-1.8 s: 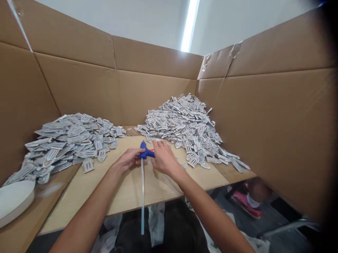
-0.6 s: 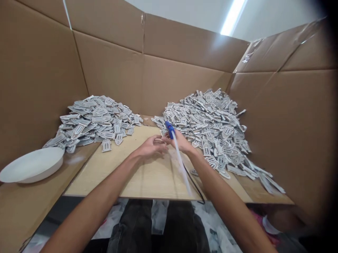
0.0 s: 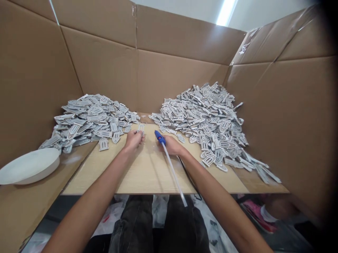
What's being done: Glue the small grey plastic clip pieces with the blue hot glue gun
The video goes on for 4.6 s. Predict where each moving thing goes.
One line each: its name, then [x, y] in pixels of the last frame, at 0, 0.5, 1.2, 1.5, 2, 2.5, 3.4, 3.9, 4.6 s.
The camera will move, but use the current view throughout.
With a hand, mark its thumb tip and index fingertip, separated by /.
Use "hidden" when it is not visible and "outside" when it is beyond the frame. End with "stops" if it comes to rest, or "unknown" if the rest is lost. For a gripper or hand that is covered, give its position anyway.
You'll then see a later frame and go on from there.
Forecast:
blue hot glue gun: [160, 138] [172, 128] [163, 133] [160, 135] [160, 134] [162, 132] [166, 130] stops
small grey plastic clip piece: [140, 129] [152, 132] [154, 138] [154, 137] [154, 136] [154, 135] [153, 133] [155, 133] [150, 131]
left hand: [145, 133]/[143, 134] [153, 134]/[149, 137] [156, 136]/[154, 140] [155, 136]/[154, 139] [155, 135]/[154, 138] [155, 135]/[155, 137] [157, 138]/[158, 132] [161, 137]/[160, 135] [156, 135]/[153, 131]
right hand: [161, 149]/[160, 145] [162, 136]/[167, 137] [160, 139]/[162, 138] [158, 141]/[163, 139] [159, 142]/[163, 139] [160, 141]/[160, 138] [158, 136]/[161, 135] [159, 138]/[162, 137] [164, 129]/[162, 141]

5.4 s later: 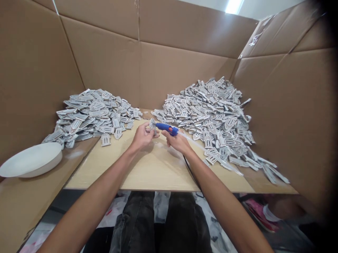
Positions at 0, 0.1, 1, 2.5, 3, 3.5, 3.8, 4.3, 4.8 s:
blue hot glue gun: [167, 129] [167, 129] [168, 129] [163, 134] [175, 124] [186, 121] [188, 125] [183, 127] [176, 126]
small grey plastic clip piece: [152, 126] [152, 126] [151, 131] [151, 134] hidden hidden hidden hidden hidden
left hand: [162, 129]/[157, 126] [161, 129]/[157, 125] [151, 128]/[149, 130] [152, 129]/[152, 132] [130, 114]/[127, 115] [154, 138]/[153, 134] [155, 145]/[154, 140] [159, 141]/[157, 139] [170, 134]/[165, 136]
right hand: [161, 130]/[167, 142] [161, 130]/[166, 141] [161, 129]/[165, 139] [156, 135]/[162, 141] [170, 123]/[172, 133] [180, 119]/[177, 130] [184, 131]/[185, 131] [181, 134]/[180, 132] [166, 133]/[172, 134]

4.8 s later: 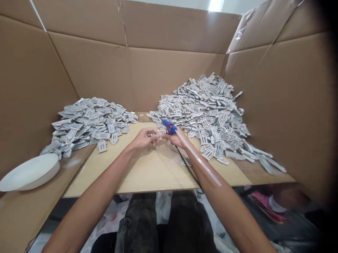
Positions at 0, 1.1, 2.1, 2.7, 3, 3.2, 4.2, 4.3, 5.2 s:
blue hot glue gun: [170, 126] [174, 122] [177, 121] [166, 126] [169, 123] [170, 123] [170, 124] [168, 123] [164, 128]
small grey plastic clip piece: [159, 133] [157, 129] [157, 127] [158, 132] [153, 130] [154, 130] [153, 129] [150, 129] [149, 128]
left hand: [164, 135]/[159, 137] [160, 129]/[157, 132] [161, 133]/[153, 133] [164, 138]/[155, 137] [160, 133]/[155, 131] [158, 131]/[151, 128] [159, 130]/[153, 128] [157, 129]/[153, 129] [159, 132]/[156, 129]
right hand: [160, 134]/[167, 134] [165, 127]/[168, 131] [167, 126]/[169, 124] [157, 132]/[164, 131] [159, 130]/[164, 130] [162, 129]/[164, 130] [158, 128]/[164, 129] [158, 126]/[163, 129] [159, 128]/[164, 140]

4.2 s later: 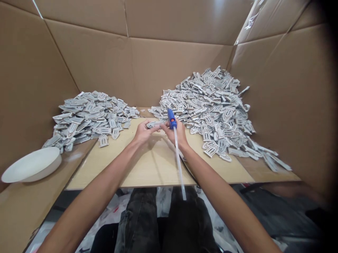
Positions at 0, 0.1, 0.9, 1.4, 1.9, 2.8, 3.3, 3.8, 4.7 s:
blue hot glue gun: [172, 119] [170, 118] [165, 123] [164, 125] [168, 121] [165, 124] [164, 124] [177, 116] [179, 121]
small grey plastic clip piece: [154, 124] [151, 124] [150, 123] [150, 124] [150, 126] [152, 127] [151, 127] [149, 142] hidden
left hand: [161, 125]/[155, 124] [159, 124]/[154, 124] [161, 127]/[157, 124] [158, 128]/[154, 125] [152, 128]/[148, 126] [153, 122]/[150, 124] [153, 123]/[149, 125] [139, 111]/[132, 109] [144, 128]/[145, 130]
right hand: [159, 123]/[166, 124] [160, 121]/[165, 125] [160, 123]/[165, 135] [157, 126]/[165, 136] [161, 120]/[167, 130] [159, 124]/[167, 136] [157, 127]/[165, 136] [169, 115]/[172, 124] [175, 125]/[177, 128]

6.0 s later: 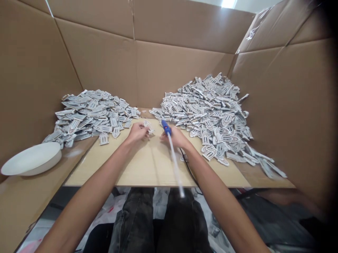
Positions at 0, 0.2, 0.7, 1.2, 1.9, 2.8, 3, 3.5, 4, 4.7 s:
blue hot glue gun: [166, 128] [159, 135] [173, 122] [174, 121] [176, 119] [173, 121] [171, 120] [166, 125] stops
small grey plastic clip piece: [149, 127] [147, 127] [151, 126] [158, 125] [158, 124] [158, 125] [156, 124] [151, 123] [152, 123] [148, 122]
left hand: [152, 128]/[151, 130] [148, 126]/[147, 128] [152, 128]/[150, 128] [161, 128]/[160, 127] [159, 126]/[158, 126] [161, 127]/[157, 128] [160, 126]/[156, 127] [159, 126]/[153, 122] [161, 126]/[153, 122] [154, 126]/[150, 124]
right hand: [160, 139]/[163, 136] [161, 147]/[160, 142] [162, 129]/[166, 131] [164, 126]/[168, 128] [165, 126]/[170, 128] [161, 125]/[169, 127] [162, 122]/[168, 127] [162, 124]/[161, 133] [160, 125]/[167, 138] [158, 125]/[166, 131]

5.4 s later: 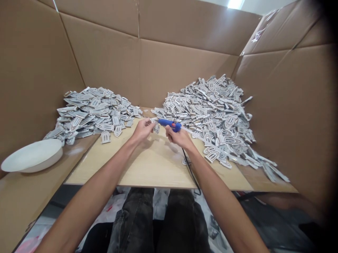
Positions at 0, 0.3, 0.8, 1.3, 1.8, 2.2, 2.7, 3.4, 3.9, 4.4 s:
blue hot glue gun: [170, 124] [170, 125] [168, 127] [173, 122] [172, 123] [173, 122] [176, 122] [176, 121] [193, 120] [188, 121]
small grey plastic clip piece: [156, 126] [156, 127] [155, 127] [158, 127] [162, 130] [163, 130] [164, 131] [163, 131] [154, 126] [85, 79]
left hand: [157, 123]/[156, 125] [156, 124]/[156, 125] [157, 125]/[156, 126] [163, 127]/[160, 127] [168, 130]/[164, 132] [168, 131]/[165, 132] [168, 131]/[165, 134] [166, 131]/[164, 133] [154, 127]/[154, 129] [128, 101]/[119, 98]
right hand: [165, 124]/[168, 136] [164, 125]/[171, 138] [160, 128]/[168, 136] [161, 127]/[166, 127] [162, 128]/[169, 130] [164, 127]/[169, 130] [168, 125]/[172, 128] [168, 126]/[172, 127] [183, 120]/[185, 123] [177, 122]/[181, 125]

